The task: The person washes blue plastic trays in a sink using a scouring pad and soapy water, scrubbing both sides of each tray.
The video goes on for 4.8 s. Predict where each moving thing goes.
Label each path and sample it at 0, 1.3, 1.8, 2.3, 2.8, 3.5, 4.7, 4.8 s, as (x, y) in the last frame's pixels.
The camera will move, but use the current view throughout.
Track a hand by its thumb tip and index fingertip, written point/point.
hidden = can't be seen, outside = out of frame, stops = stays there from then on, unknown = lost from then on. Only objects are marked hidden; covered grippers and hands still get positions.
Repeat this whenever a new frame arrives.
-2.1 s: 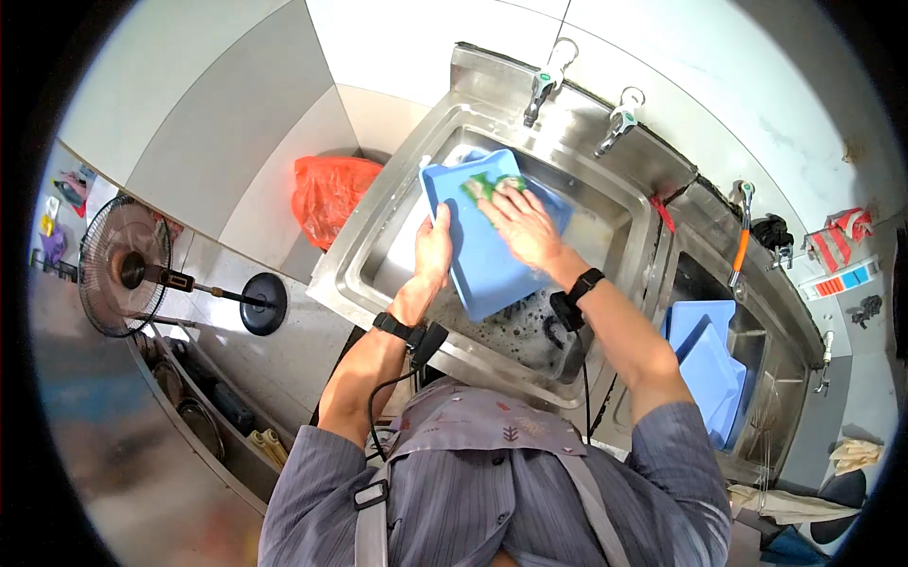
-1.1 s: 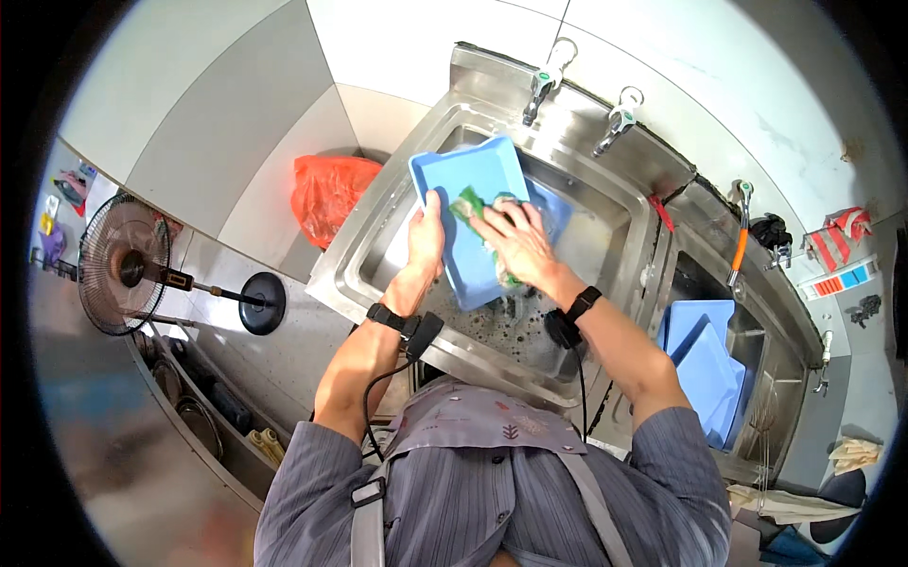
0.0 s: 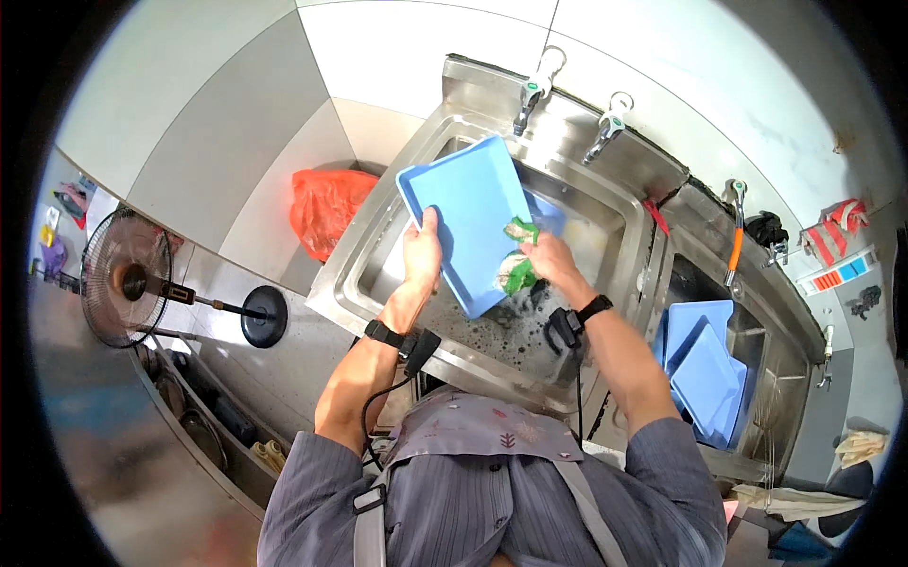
blue plastic tray: (471, 223) (492, 262) (501, 231) (498, 217) (471, 230) (486, 238) (429, 208) (430, 214)
green and white scouring cloth: (518, 255) (538, 222) (537, 238) (513, 270) (505, 280) (523, 266) (480, 293) (489, 301)
left hand: (431, 208)/(439, 214) (462, 243)/(446, 246) (458, 240)/(449, 249) (450, 235)/(450, 243) (446, 214)/(442, 211) (453, 213)/(456, 197) (406, 209)/(409, 198) (402, 218)/(405, 203)
right hand: (523, 246)/(536, 245) (535, 212)/(556, 185) (531, 226)/(527, 235) (504, 277)/(499, 281) (516, 299)/(510, 294) (537, 265)/(547, 249) (503, 286)/(495, 261) (515, 309)/(512, 301)

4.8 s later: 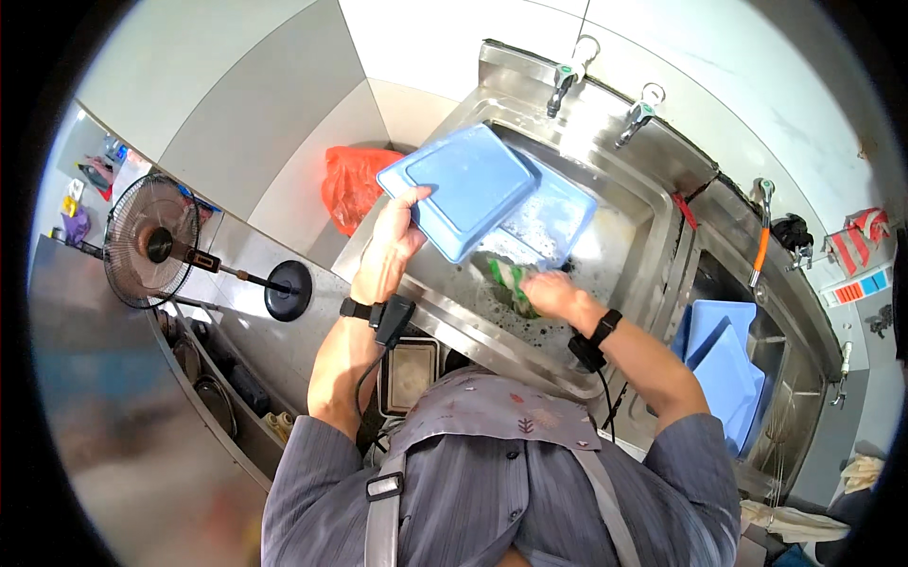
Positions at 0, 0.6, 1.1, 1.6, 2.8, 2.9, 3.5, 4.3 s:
blue plastic tray: (458, 189) (486, 211) (520, 220) (505, 233) (510, 231) (510, 229) (479, 195) (452, 145)
green and white scouring cloth: (512, 282) (529, 260) (449, 186) (559, 221) (555, 209) (557, 210) (543, 235) (537, 216)
left hand: (430, 190)/(433, 178) (459, 229)/(458, 200) (493, 224)/(488, 197) (488, 237)/(491, 207) (519, 215)/(515, 197) (516, 214)/(513, 197) (461, 182)/(454, 174) (404, 146)/(405, 139)
right hand: (538, 292)/(535, 284) (530, 250)/(520, 231) (458, 204)/(456, 185) (563, 174)/(558, 169) (560, 156)/(557, 151) (565, 159)/(561, 155) (563, 213)/(548, 219) (547, 184)/(549, 187)

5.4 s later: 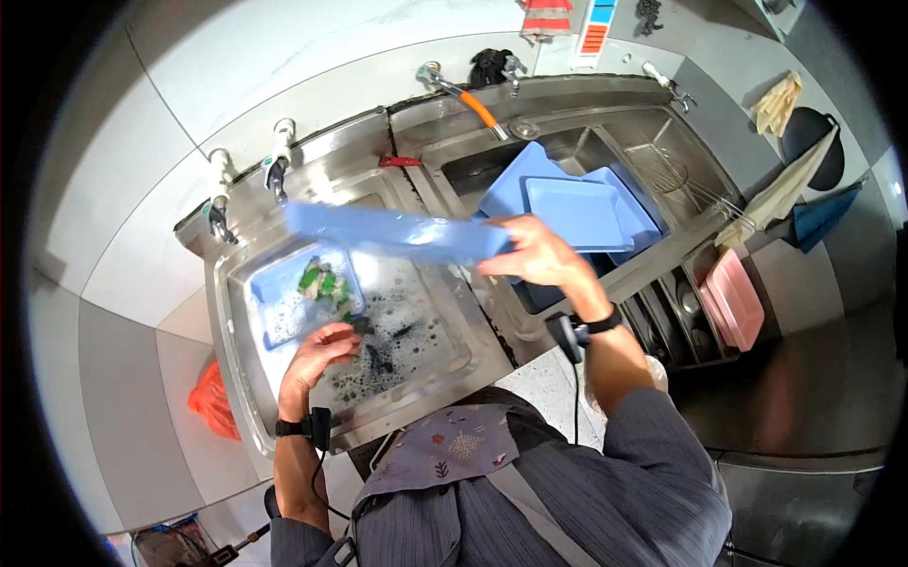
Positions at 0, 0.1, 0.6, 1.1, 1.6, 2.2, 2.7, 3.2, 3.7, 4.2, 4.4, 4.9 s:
blue plastic tray: (397, 234) (488, 188) (573, 185) stops
green and white scouring cloth: (325, 283) (325, 283) (325, 283) (325, 283) (325, 283) (325, 283) (325, 283) (325, 283) (325, 283) (317, 286) (308, 311) (346, 284)
blue plastic tray: (305, 293) (305, 293) (305, 293) (305, 293) (305, 293) (305, 293) (305, 293) (305, 293) (298, 292) (290, 298) (288, 298) (288, 309)
blue plastic tray: (577, 214) (577, 214) (573, 213) (535, 195) (526, 194) (487, 189) stops
left hand: (349, 342)/(351, 329) (355, 346)/(356, 337) (351, 364)/(349, 361) (346, 369)/(346, 367) (346, 379)/(346, 377) (374, 382)/(360, 359) (342, 394)/(335, 393) (356, 392)/(349, 388) (303, 326)/(316, 348) (299, 332)/(306, 343) (298, 334)/(309, 345) (282, 339)/(275, 345)
right hand: (481, 272)/(470, 246) (542, 249)/(540, 230) (544, 213)/(552, 207) (509, 221)/(508, 219) (555, 194)/(571, 204) (392, 299)/(404, 287) (392, 351)/(396, 340) (418, 343)/(422, 341) (425, 330)/(412, 325) (324, 296)/(309, 268) (324, 320)/(308, 303) (355, 269)/(345, 257)

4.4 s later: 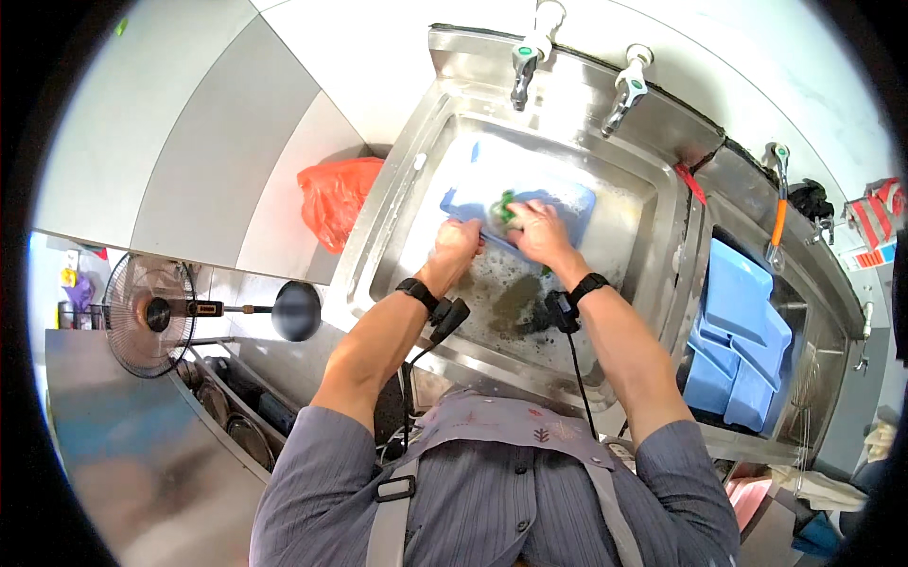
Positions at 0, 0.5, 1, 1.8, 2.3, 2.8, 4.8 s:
green and white scouring cloth: (506, 213) (559, 224) (564, 226) (572, 216) (580, 248) (461, 200) (538, 238)
blue plastic tray: (518, 201) (506, 207) (510, 214) (493, 232) (495, 239) (508, 235) (509, 224)
left hand: (477, 222)/(479, 240) (458, 212)/(445, 209) (439, 203)/(425, 193) (447, 231)/(443, 232) (446, 248)/(438, 244) (466, 263)/(480, 238) (457, 207)/(475, 214)
right hand: (513, 235)/(512, 206) (579, 222)/(579, 202) (580, 230)/(596, 211) (588, 219)/(594, 202) (573, 233)/(576, 218) (456, 217)/(456, 188) (525, 259)/(538, 255)

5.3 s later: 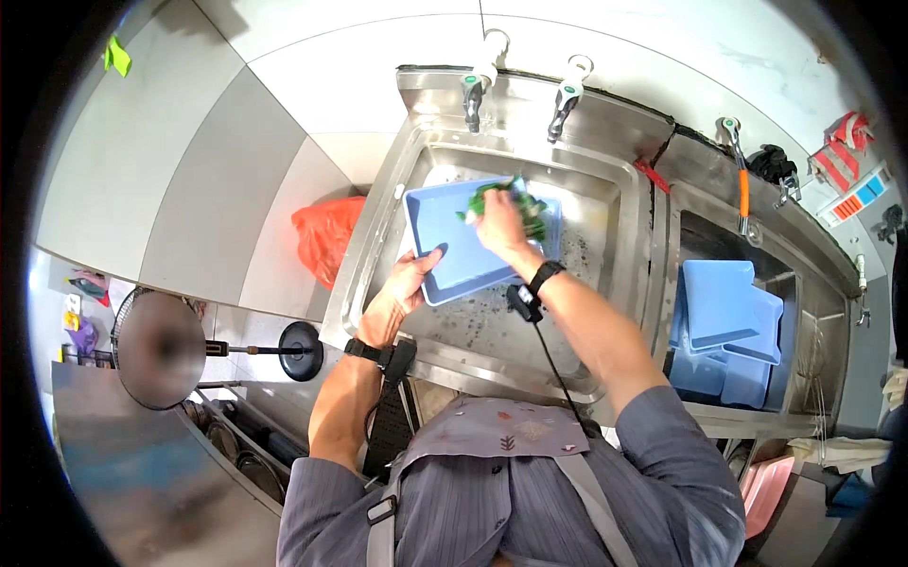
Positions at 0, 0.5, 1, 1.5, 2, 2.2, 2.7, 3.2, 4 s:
green and white scouring cloth: (508, 210) (478, 309) (516, 296) (545, 203) (508, 254) (516, 267) (504, 327) (456, 263) (440, 274)
blue plastic tray: (467, 237) (459, 208) (474, 231) (471, 224) (466, 250) (469, 255) (468, 258) (488, 250) (489, 249)
left hand: (441, 253)/(445, 247) (429, 231)/(433, 228) (430, 247)/(433, 242) (425, 242)/(432, 231) (396, 258)/(382, 229) (422, 247)/(428, 246) (427, 250)/(432, 246) (445, 238)/(452, 233) (442, 244)/(448, 244)
right hand: (481, 212)/(486, 196) (497, 317)/(492, 316) (514, 300)/(515, 294) (542, 188)/(530, 168) (508, 267)/(508, 258) (523, 287)/(521, 278) (530, 336)/(519, 325) (449, 275)/(455, 275) (443, 295)/(444, 284)

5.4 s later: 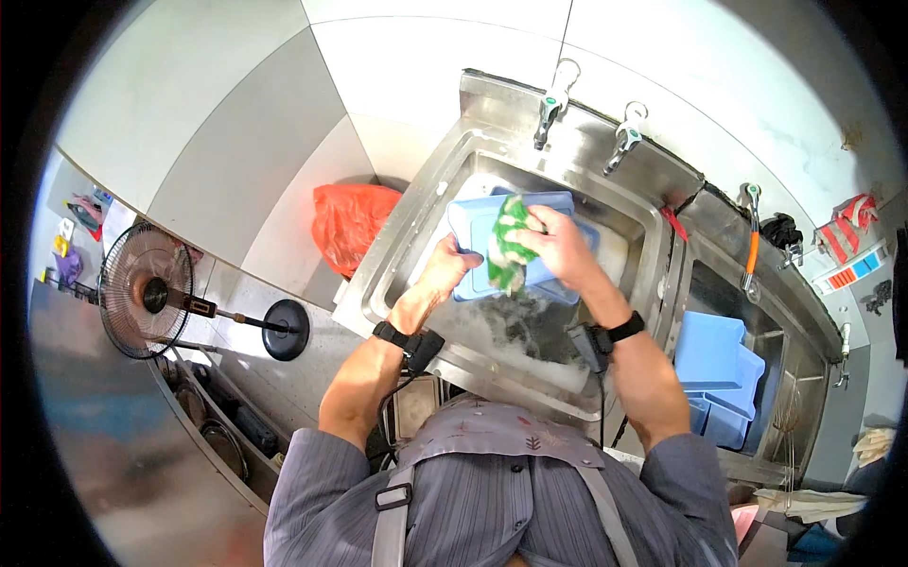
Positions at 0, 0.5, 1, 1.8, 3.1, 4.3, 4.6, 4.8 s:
green and white scouring cloth: (509, 244) (464, 208) (568, 246) (550, 225) (547, 261) (562, 269) stops
blue plastic tray: (511, 245) (526, 250) (509, 255) (508, 261) (436, 178) (781, 382) (754, 356) (763, 357)
left hand: (484, 261)/(487, 236) (493, 258)/(491, 232) (473, 271)/(478, 243) (507, 254)/(497, 232) (409, 174)/(403, 172) (541, 287)/(533, 287) (530, 286)/(524, 287) (517, 286)/(511, 289)
right hand: (516, 238)/(512, 229) (471, 227)/(469, 212) (576, 217)/(570, 220) (539, 180)/(544, 184) (548, 264)/(562, 232) (780, 426)/(780, 425) (766, 395)/(764, 394) (793, 382)/(793, 376)

